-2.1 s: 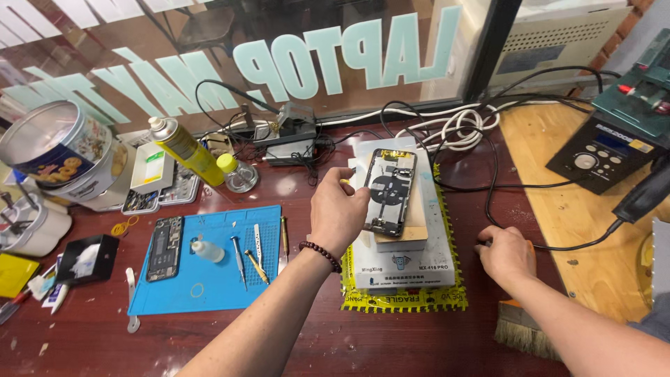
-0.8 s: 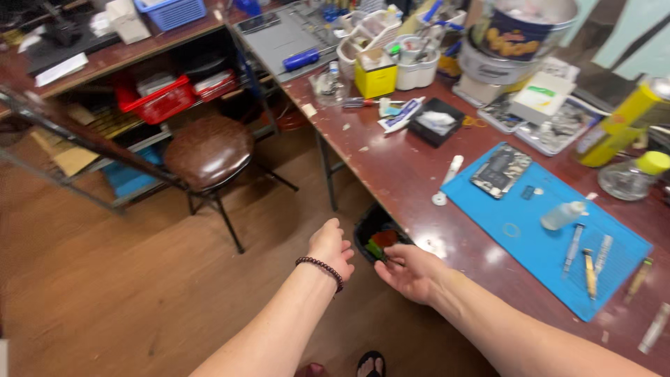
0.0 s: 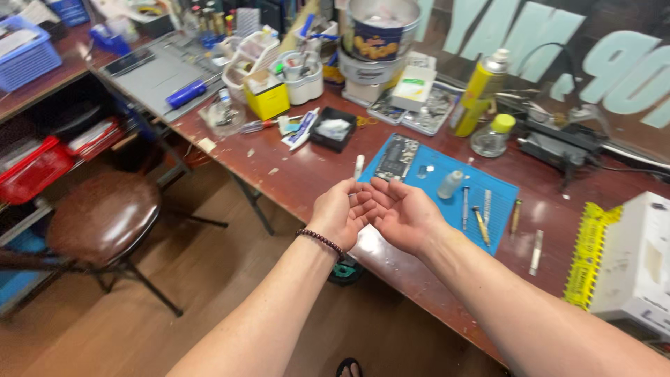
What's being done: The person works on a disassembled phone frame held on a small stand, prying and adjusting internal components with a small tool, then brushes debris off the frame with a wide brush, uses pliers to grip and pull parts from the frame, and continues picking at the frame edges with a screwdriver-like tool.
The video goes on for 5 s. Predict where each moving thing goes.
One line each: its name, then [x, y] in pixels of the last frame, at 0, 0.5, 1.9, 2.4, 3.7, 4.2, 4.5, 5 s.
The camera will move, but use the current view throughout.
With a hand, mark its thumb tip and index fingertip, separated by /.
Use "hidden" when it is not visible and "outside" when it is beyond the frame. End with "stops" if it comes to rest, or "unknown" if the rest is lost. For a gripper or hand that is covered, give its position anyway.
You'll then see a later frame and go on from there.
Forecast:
left hand: [351, 180]/[362, 188] [582, 181]/[579, 185] outside outside outside outside outside outside
right hand: [394, 180]/[372, 180] [611, 186]/[593, 182] outside outside outside outside outside outside

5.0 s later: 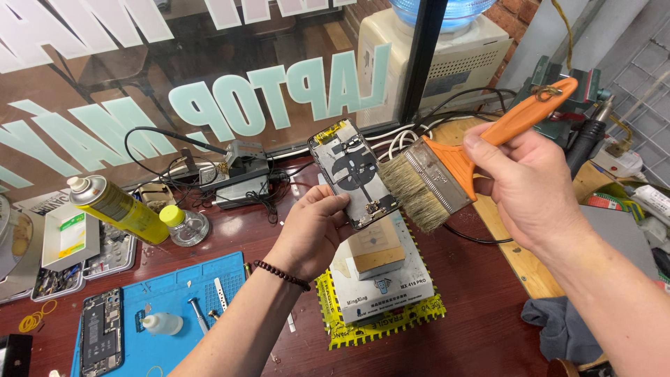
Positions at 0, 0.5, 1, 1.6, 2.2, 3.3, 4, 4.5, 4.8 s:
disassembled phone frame: [354, 174] [356, 174] [356, 175] [363, 171] [362, 166] [357, 165] [356, 181] [347, 219] [350, 212]
wide brush with orange handle: [466, 159] [483, 176] [466, 263] [452, 276] stops
left hand: [343, 195]/[343, 194] [343, 195]/[343, 193] [346, 194]/[344, 194] [353, 194]/[348, 192] [356, 188]/[351, 184] [354, 177]/[348, 177] [359, 201]/[350, 201] [335, 230]/[330, 237] [339, 223]/[334, 232]
right hand: [476, 141]/[470, 136] [485, 159]/[487, 147] [458, 249]/[466, 232] [428, 198]/[423, 198] [406, 194]/[405, 196] [417, 183]/[405, 186] [411, 198]/[401, 199] [390, 221]/[385, 220] [396, 214]/[390, 214]

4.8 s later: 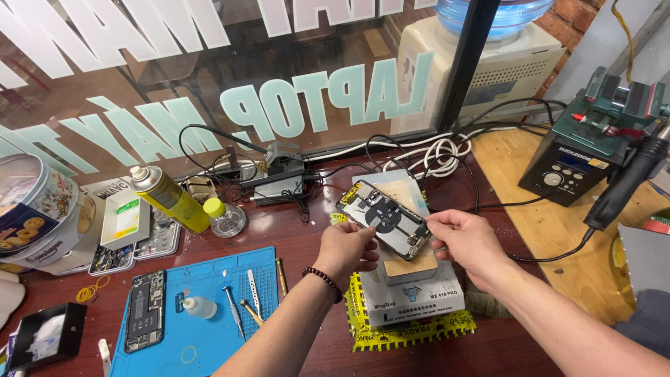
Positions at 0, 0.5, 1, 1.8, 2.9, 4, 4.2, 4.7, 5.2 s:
curved metal tweezers: [254, 293] [254, 293] [254, 293] hidden [511, 239] [444, 228] [454, 234] [449, 224] [440, 232]
left hand: [372, 229]/[366, 238] [376, 229]/[367, 238] [301, 251]/[299, 263] [258, 292]/[249, 281] [430, 247]/[414, 243] [428, 252]/[425, 237] stops
right hand: [431, 225]/[424, 224] [431, 225]/[425, 226] [438, 216]/[432, 220] [464, 208]/[459, 205] [489, 198]/[471, 199] [449, 243]/[444, 232] [447, 242]/[444, 233] [447, 234]/[445, 231] [444, 241]/[442, 237]

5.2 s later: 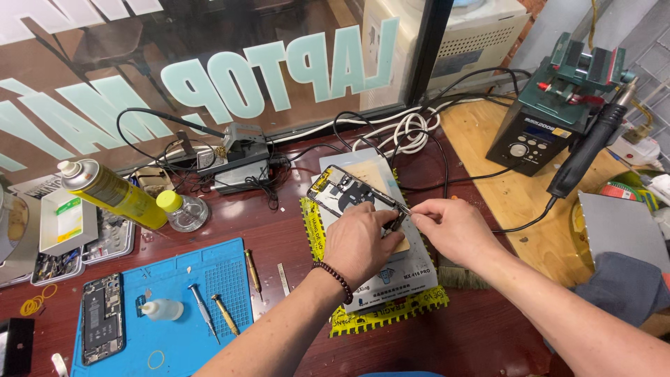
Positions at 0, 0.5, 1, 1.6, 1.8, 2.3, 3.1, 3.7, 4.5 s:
left hand: [401, 235]/[395, 216] [375, 212]/[367, 204] [321, 173]/[322, 171] [319, 177]/[329, 172] [318, 180]/[327, 175] [319, 177]/[329, 173] [326, 185]/[322, 167] [404, 234]/[393, 225] [403, 240]/[394, 224]
right hand: [414, 218]/[412, 214] [413, 217]/[412, 212] [412, 216]/[412, 213] [418, 219]/[418, 218] [421, 214]/[417, 210] [416, 207]/[415, 207] [414, 217]/[414, 215] [412, 219]/[413, 221] [415, 219]/[423, 222]

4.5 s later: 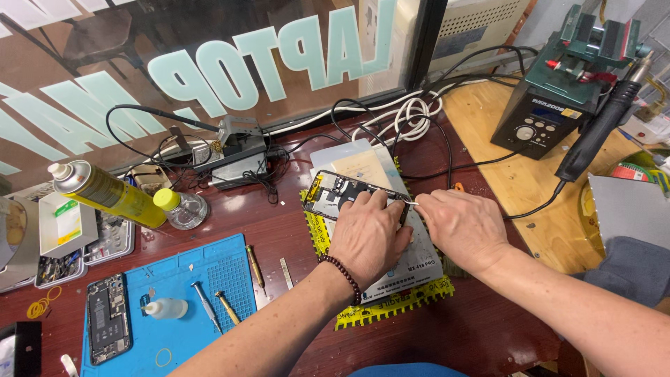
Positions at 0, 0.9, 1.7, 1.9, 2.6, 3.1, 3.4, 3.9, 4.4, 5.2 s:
disassembled phone frame: [356, 202] [355, 200] [355, 201] [357, 204] [357, 204] [357, 204] [357, 202] [357, 179] [358, 184] [356, 194]
curved metal tweezers: [411, 203] [409, 201] [418, 190] [415, 189] [427, 201] [417, 199] [427, 197] [442, 188] [446, 189] [427, 194]
left hand: [407, 230]/[398, 214] [408, 230]/[399, 210] [408, 233]/[399, 208] [409, 220]/[395, 194] [334, 215]/[343, 229] [304, 217]/[296, 203] [310, 200]/[309, 186] [300, 179]/[310, 185] [306, 181]/[315, 166] [308, 184]/[310, 171]
right hand: [419, 208]/[428, 211] [413, 202]/[419, 218] [425, 191]/[425, 202] [420, 199]/[417, 198] [433, 210]/[432, 213] [414, 206]/[410, 196] [409, 205]/[405, 202] [422, 174]/[408, 171] [419, 179]/[406, 167] [405, 202]/[400, 195]

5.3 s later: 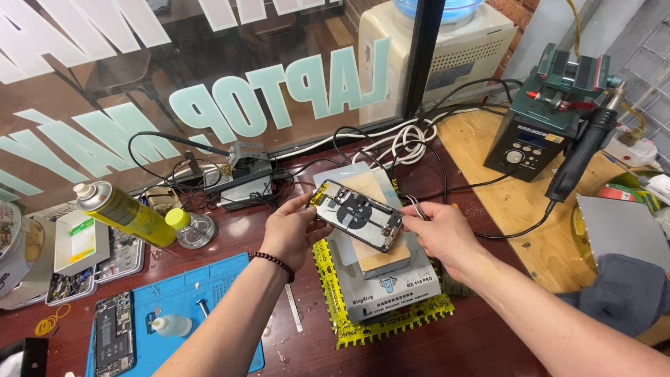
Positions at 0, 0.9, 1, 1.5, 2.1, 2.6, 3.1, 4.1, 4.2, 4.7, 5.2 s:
curved metal tweezers: [420, 213] [241, 266] [178, 297] [167, 350] [158, 362] [158, 362] [158, 362] [158, 362] hidden hidden hidden
blue-handled pliers: hidden hidden hidden outside outside outside outside [121, 235] [201, 224] [419, 235] [429, 227]
left hand: [314, 207]/[315, 195] [248, 273]/[252, 275] [192, 301]/[196, 302] [181, 349]/[175, 354] [71, 289]/[77, 282] outside outside [65, 300]/[58, 298] [176, 302]/[174, 293] [315, 273]/[314, 254] [356, 205]/[336, 170]
right hand: [404, 220]/[399, 216] [269, 258]/[267, 235] [258, 274]/[257, 256] [162, 318]/[170, 310] [41, 274]/[50, 273] outside outside [9, 263]/[108, 215] [120, 256]/[186, 209] [405, 265]/[428, 234] [436, 249]/[446, 214]

